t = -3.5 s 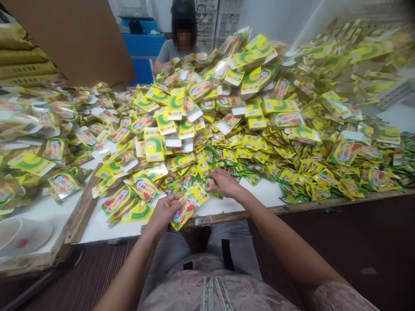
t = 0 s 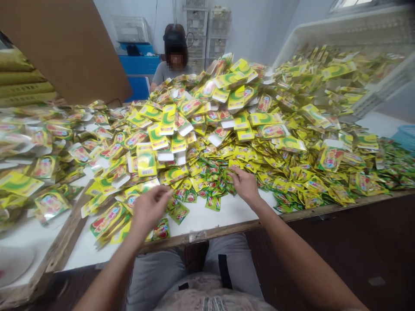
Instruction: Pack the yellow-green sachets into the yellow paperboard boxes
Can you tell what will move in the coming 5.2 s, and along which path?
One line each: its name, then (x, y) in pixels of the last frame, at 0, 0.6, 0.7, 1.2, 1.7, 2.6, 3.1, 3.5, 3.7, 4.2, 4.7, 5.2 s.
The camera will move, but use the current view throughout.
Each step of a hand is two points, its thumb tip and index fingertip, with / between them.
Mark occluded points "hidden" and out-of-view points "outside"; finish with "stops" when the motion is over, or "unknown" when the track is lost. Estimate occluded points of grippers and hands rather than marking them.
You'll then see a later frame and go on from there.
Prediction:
yellow paperboard box: (137, 207) (137, 207) (137, 207) (137, 207) (137, 207) (174, 210) (191, 228) (190, 227) (191, 228) (182, 235) hidden hidden
bunch of yellow-green sachets: hidden (206, 206) (204, 206) (202, 215) (202, 215) (208, 190) (205, 197) (201, 202) (201, 206) hidden hidden hidden
left hand: (171, 192)/(168, 192) (206, 207)/(201, 205) (202, 206)/(196, 206) (196, 207)/(195, 214) (195, 219)/(191, 212) (177, 213)/(179, 202) (196, 220)/(198, 210) (195, 220)/(197, 209) (196, 220)/(198, 211) (188, 223)/(188, 216) unknown
right hand: (229, 174)/(225, 170) (216, 192)/(211, 193) (218, 190)/(214, 193) (201, 209)/(202, 209) (197, 218)/(198, 211) (200, 193)/(201, 190) (200, 207)/(198, 197) (202, 206)/(202, 203) (199, 209)/(200, 213) (190, 218)/(189, 221) (223, 179)/(215, 169) (222, 197)/(224, 196)

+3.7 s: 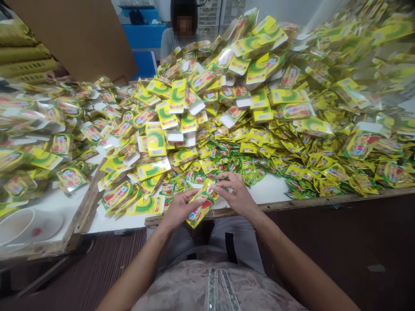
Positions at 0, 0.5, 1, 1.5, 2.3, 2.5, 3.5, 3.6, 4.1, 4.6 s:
yellow paperboard box: (200, 206) (191, 212) hidden hidden hidden hidden hidden hidden hidden hidden
bunch of yellow-green sachets: hidden hidden hidden (229, 183) (216, 205) (209, 202) (210, 173) (209, 173) (200, 184) (202, 194)
left hand: (205, 200)/(207, 191) (197, 202)/(198, 196) unknown
right hand: (209, 189)/(209, 194) (199, 197)/(198, 200) (233, 162)/(225, 152) (232, 180)/(234, 179) (218, 200)/(217, 200) (210, 197)/(215, 198) (205, 172)/(208, 171) (205, 174)/(208, 171) (204, 185)/(204, 183) (198, 194)/(202, 190)

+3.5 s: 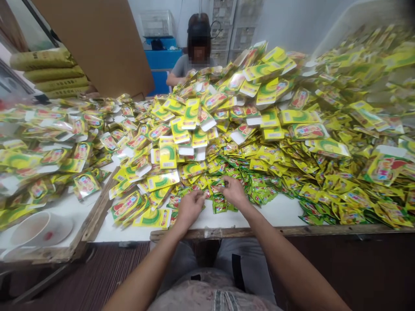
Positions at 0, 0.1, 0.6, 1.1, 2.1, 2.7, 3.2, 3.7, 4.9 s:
yellow paperboard box: hidden hidden hidden hidden (169, 196) (214, 209) (208, 220) (206, 223) (193, 271)
bunch of yellow-green sachets: (219, 189) (217, 189) (208, 200) (210, 211) (218, 205) (237, 196) (223, 196) (221, 207) hidden
left hand: (207, 196)/(206, 195) (211, 194)/(209, 193) (208, 200)/(205, 199) (203, 213)/(200, 204) (167, 206)/(174, 193) (209, 204)/(208, 202) (213, 207)/(211, 204) (209, 209)/(207, 203) (208, 274)/(207, 254)
right hand: (214, 187)/(216, 186) (214, 190)/(216, 187) (212, 201)/(213, 199) (206, 211)/(209, 206) (212, 203)/(213, 202) (229, 196)/(229, 193) (220, 202)/(222, 195) (224, 206)/(229, 205) (197, 259)/(202, 237)

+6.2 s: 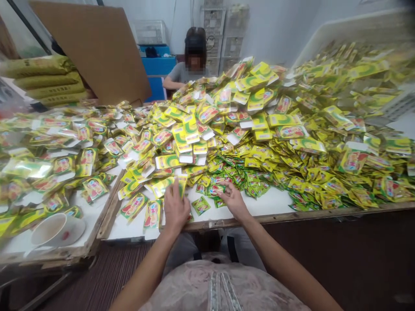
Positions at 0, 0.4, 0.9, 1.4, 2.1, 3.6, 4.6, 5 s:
yellow paperboard box: (172, 186) (198, 203) (193, 215) (189, 208) (197, 212) (202, 221) (152, 188) hidden
bunch of yellow-green sachets: (220, 188) (210, 192) (202, 197) (197, 191) (208, 197) hidden hidden hidden
left hand: (184, 196)/(180, 179) (197, 200)/(196, 194) (195, 211)/(194, 200) (189, 205)/(186, 195) (201, 208)/(200, 197) (210, 214)/(208, 205) (170, 197)/(166, 199) unknown
right hand: (217, 190)/(219, 184) (208, 191)/(208, 188) (204, 197)/(202, 195) (213, 182)/(205, 180) (213, 199)/(210, 198) (209, 214)/(208, 214) (214, 199)/(215, 189) (210, 197)/(210, 193)

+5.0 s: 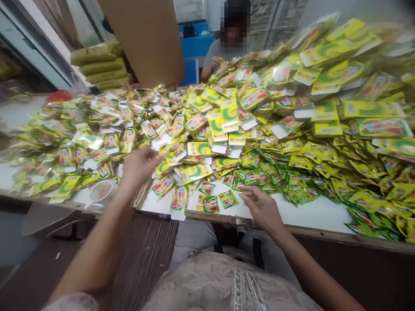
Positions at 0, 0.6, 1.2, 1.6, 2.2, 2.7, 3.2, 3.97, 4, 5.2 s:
yellow paperboard box: (179, 199) (174, 189) (196, 197) (203, 200) (205, 207) (189, 203) (206, 204) (214, 207) (214, 207) (222, 211)
bunch of yellow-green sachets: hidden (219, 198) (223, 191) (225, 190) (218, 194) (201, 191) hidden hidden hidden hidden
yellow-green sachet: hidden hidden hidden hidden hidden (216, 196) (225, 192) (228, 196) (228, 196) (234, 200)
right hand: (241, 193)/(240, 188) (221, 202)/(220, 196) (222, 194)/(224, 193) (221, 192)/(222, 190) (216, 197)/(218, 195) (215, 197)/(224, 195) (225, 195)/(237, 195) (230, 197)/(234, 201) (230, 197)/(234, 201) (234, 201)/(233, 204)

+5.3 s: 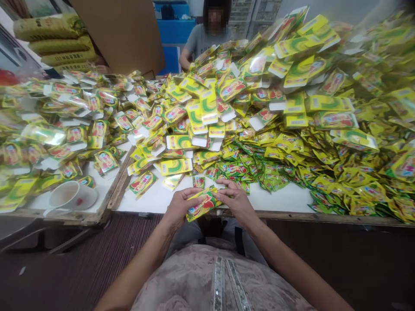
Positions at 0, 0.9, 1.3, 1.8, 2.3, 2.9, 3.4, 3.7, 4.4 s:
yellow paperboard box: (202, 204) (203, 207) (202, 206) (198, 206) (197, 205) (202, 211) (203, 211) (203, 212) (205, 214)
left hand: (206, 199)/(203, 192) (207, 204)/(205, 194) (207, 201)/(205, 192) (204, 201)/(202, 193) (201, 198)/(199, 190) (208, 209)/(204, 198) (209, 214)/(206, 204) (210, 212)/(206, 205) (213, 215)/(210, 206)
right hand: (213, 194)/(212, 197) (216, 196)/(216, 197) (213, 195)/(210, 198) (209, 197)/(210, 199) (205, 205)/(209, 200) (210, 207)/(214, 211) (214, 199)/(213, 201) (206, 209)/(207, 206) (207, 210)/(204, 213)

